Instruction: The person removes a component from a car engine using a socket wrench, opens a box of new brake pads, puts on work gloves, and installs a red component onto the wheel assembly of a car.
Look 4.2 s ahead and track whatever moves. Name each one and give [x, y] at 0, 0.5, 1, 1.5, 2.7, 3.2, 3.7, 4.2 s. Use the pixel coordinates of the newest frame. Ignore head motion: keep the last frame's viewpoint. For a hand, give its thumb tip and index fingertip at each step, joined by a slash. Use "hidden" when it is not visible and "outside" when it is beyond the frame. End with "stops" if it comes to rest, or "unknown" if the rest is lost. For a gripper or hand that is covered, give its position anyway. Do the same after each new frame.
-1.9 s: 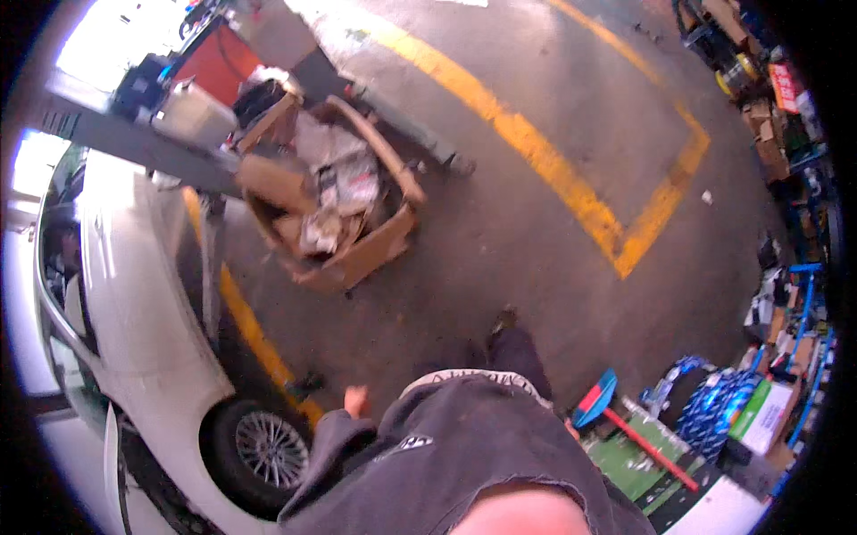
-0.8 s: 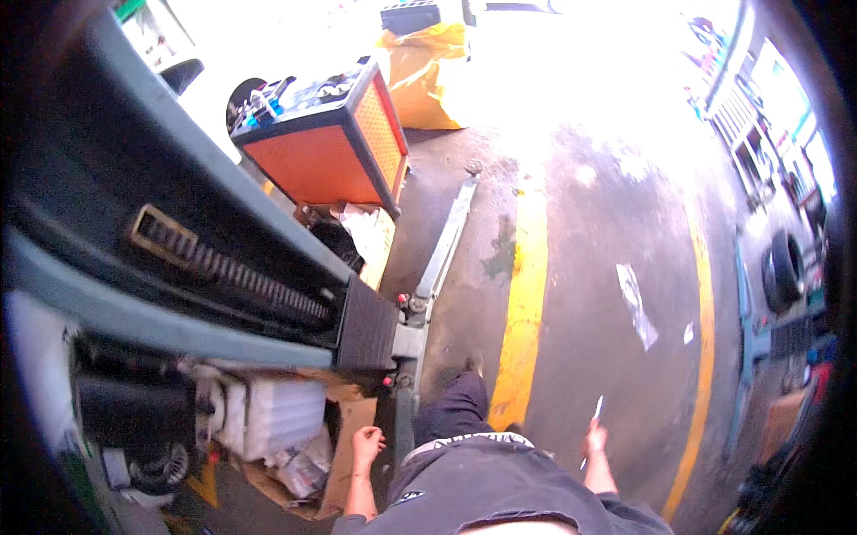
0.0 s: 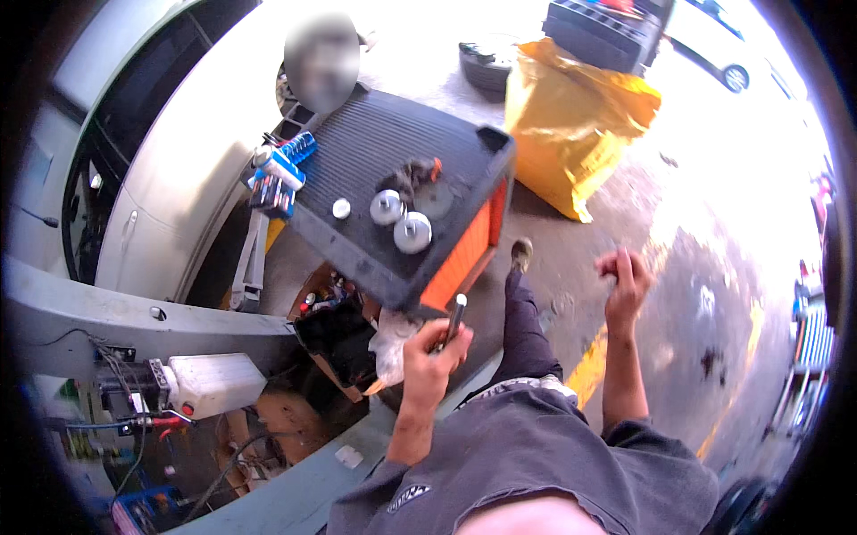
chrome sliding T-handle wrench: [453, 328] [459, 197] [486, 200] [489, 225] [491, 232] [480, 224] [504, 253] [502, 216]
orange socket drawer with silver handle: hidden [420, 117] [411, 140] [411, 147] [412, 139] [437, 93] [441, 80] [441, 80]
left hand: [467, 335]/[464, 334] [471, 192]/[469, 200] [496, 194]/[493, 202] [493, 220]/[496, 226] [493, 224]/[495, 233] [488, 219]/[491, 223] [510, 250]/[516, 251] [505, 213]/[512, 215]
right hand: [625, 251]/[607, 262] [415, 134]/[413, 144] [365, 127]/[366, 134] [355, 128]/[360, 139] [344, 119]/[348, 139] [418, 64]/[419, 62] [393, 92]/[395, 95] [373, 105]/[380, 109]

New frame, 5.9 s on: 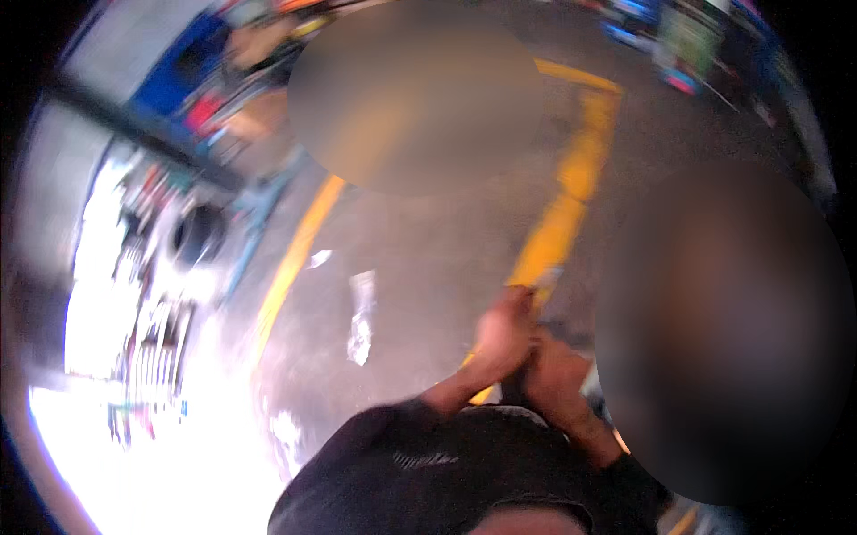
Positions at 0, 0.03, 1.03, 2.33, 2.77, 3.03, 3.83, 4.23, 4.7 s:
chrome sliding T-handle wrench: [516, 328] [491, 326] [736, 96] hidden hidden hidden hidden hidden hidden
left hand: [532, 303]/[532, 290] [541, 281]/[542, 266] [716, 67]/[718, 68] unknown
right hand: [527, 354]/[533, 334] [536, 327]/[542, 309] [726, 86]/[730, 96] unknown

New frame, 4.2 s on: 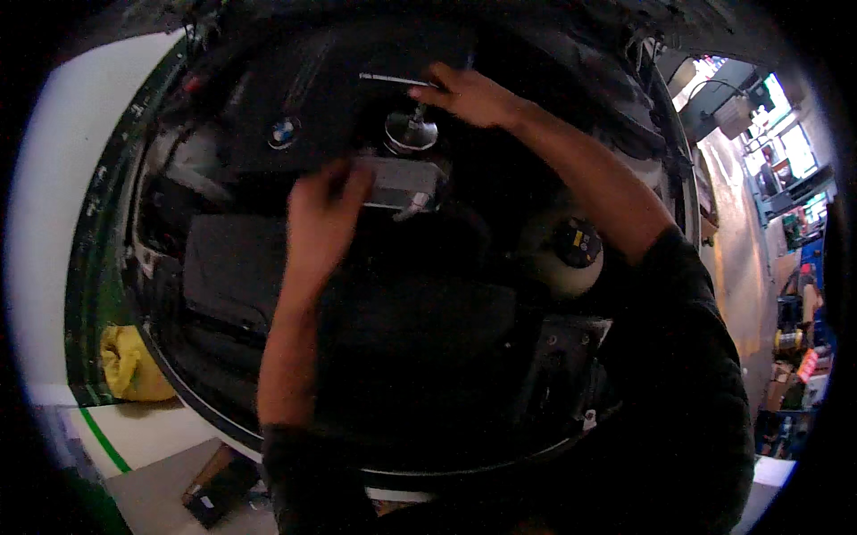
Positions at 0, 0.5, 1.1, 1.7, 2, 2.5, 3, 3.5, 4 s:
chrome sliding T-handle wrench: [420, 84] [429, 89] [429, 82] [436, 93] [430, 93] [422, 93] [433, 90] [420, 96] [420, 99]
round metal oil filter cap wrench: [411, 131] [407, 132] [405, 127] [407, 146] [412, 143] [419, 139] [428, 136] [426, 139] hidden
left hand: [361, 170]/[359, 183] [408, 44]/[399, 43] [467, 127]/[437, 119] [429, 75]/[422, 78] [475, 107]/[461, 100] [377, 127]/[365, 106] [444, 64]/[440, 60] [371, 111]/[349, 94] [452, 119]/[411, 85]
right hand: [418, 91]/[436, 86] [430, 190]/[425, 160] [426, 74]/[404, 51] [427, 159]/[423, 130] [429, 33]/[426, 27] [428, 56]/[444, 68] [416, 219]/[439, 207] [459, 80]/[474, 89] [417, 46]/[416, 33]

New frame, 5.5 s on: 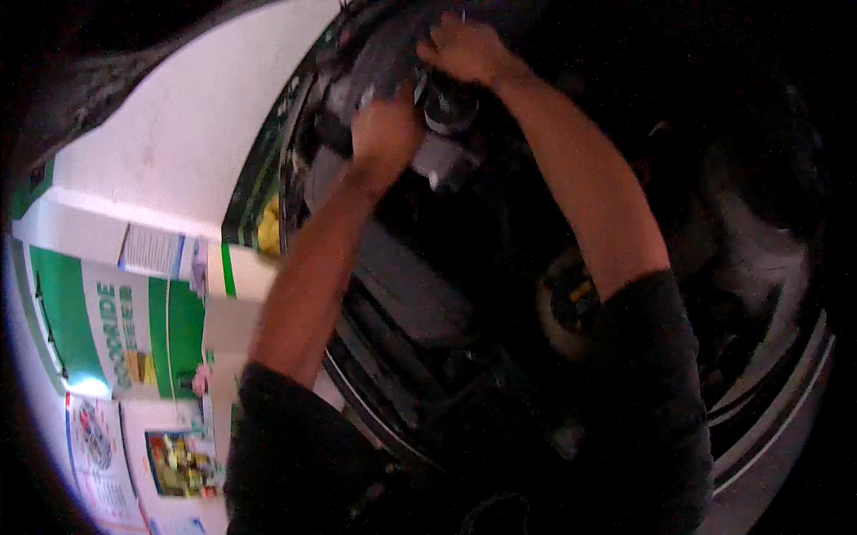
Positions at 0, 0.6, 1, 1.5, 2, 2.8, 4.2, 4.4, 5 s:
chrome sliding T-handle wrench: [426, 74] [430, 67] [445, 63] [466, 63] [452, 65] [490, 51] hidden hidden hidden
chrome socket adapter: hidden hidden hidden [465, 85] [448, 93] hidden hidden hidden hidden
round metal oil filter cap wrench: [450, 110] [370, 108] [370, 108] [370, 108] [393, 110] [438, 110] [436, 116] [441, 120] [476, 132]
left hand: [412, 109]/[402, 98] [459, 81]/[449, 58] [464, 102]/[462, 87] [471, 109]/[464, 92] [426, 95]/[427, 80] [464, 52]/[440, 65] [478, 48]/[453, 55] [478, 54]/[455, 57] [508, 67]/[478, 76]
right hand: [423, 49]/[422, 34] [430, 63]/[423, 54] [433, 77]/[454, 63] [463, 70]/[490, 52] [508, 59]/[536, 54] [550, 66]/[559, 68] [501, 61]/[556, 75] [511, 62]/[565, 81] [569, 77]/[589, 89]

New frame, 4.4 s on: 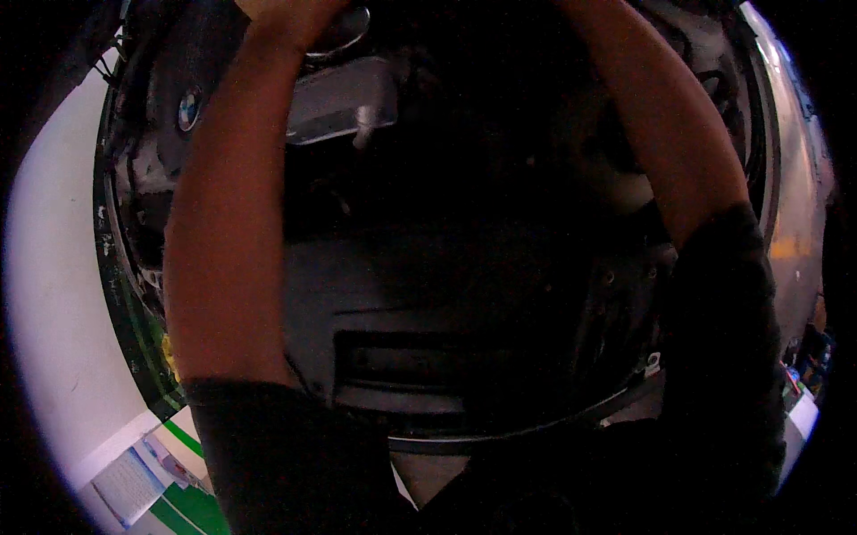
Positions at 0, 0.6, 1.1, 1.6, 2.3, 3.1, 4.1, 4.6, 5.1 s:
chrome sliding T-handle wrench: hidden hidden outside outside [729, 436] [712, 504] [401, 409] [410, 433] [410, 433]
chrome socket adapter: hidden hidden [335, 11] outside [711, 425] [689, 513] [396, 410] [405, 431] hidden
round metal oil filter cap wrench: [337, 31] [374, 40] [350, 42] [333, 1] [696, 404] [667, 523] [392, 417] [405, 444] [405, 444]
left hand: outside outside outside [292, 49]/[248, 26] [702, 428]/[720, 381] [685, 488]/[662, 485] [508, 449]/[513, 443] [490, 467]/[494, 457] [539, 503]/[543, 479]
right hand: outside outside [308, 25]/outside outside [706, 431]/[704, 421] [726, 466]/[706, 455] [412, 398]/[408, 395] [428, 405]/[427, 401] [543, 479]/[528, 463]

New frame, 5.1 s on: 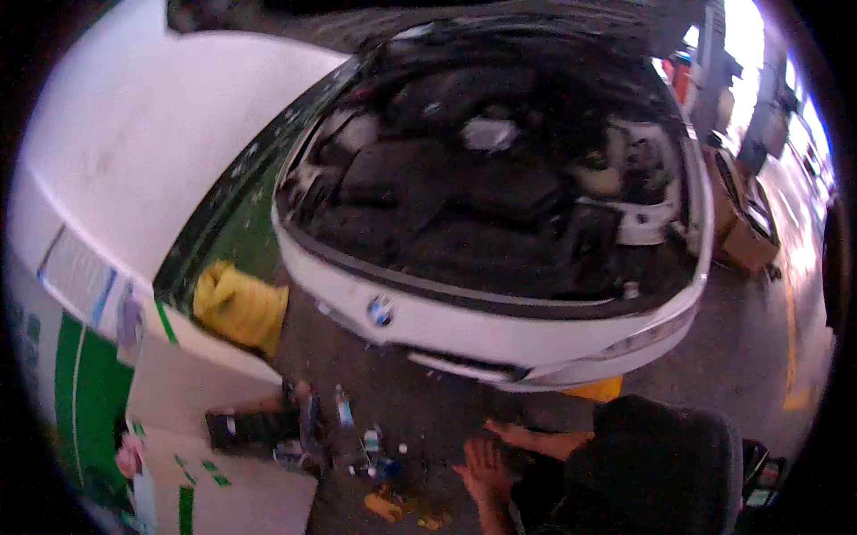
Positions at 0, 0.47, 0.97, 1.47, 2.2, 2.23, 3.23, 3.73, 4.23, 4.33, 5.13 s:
red and white brake pad box: outside outside outside outside outside outside outside outside [680, 464] [717, 427] [785, 210]
small dark tool: [506, 515] [506, 515] [506, 515] [506, 515] [506, 515] [506, 515] [506, 515] [549, 505] [697, 429] hidden hidden
left hand: [459, 459]/[472, 440] [616, 421]/[607, 423] [698, 385]/[694, 387] [744, 322]/[737, 325] [787, 410]/[782, 405] [787, 413]/[782, 408] outside outside [675, 494]/[651, 486] [715, 454]/[692, 442] [780, 203]/[772, 206]
right hand: [472, 453]/[465, 438] [717, 370]/[702, 379] [749, 427]/[746, 429] [783, 329]/[781, 332] [735, 278]/[727, 270] [734, 285]/[726, 276] [534, 512]/[524, 498] [552, 501]/[551, 497] [713, 434]/[680, 442] [744, 409]/[712, 413] [794, 212]/[783, 215]

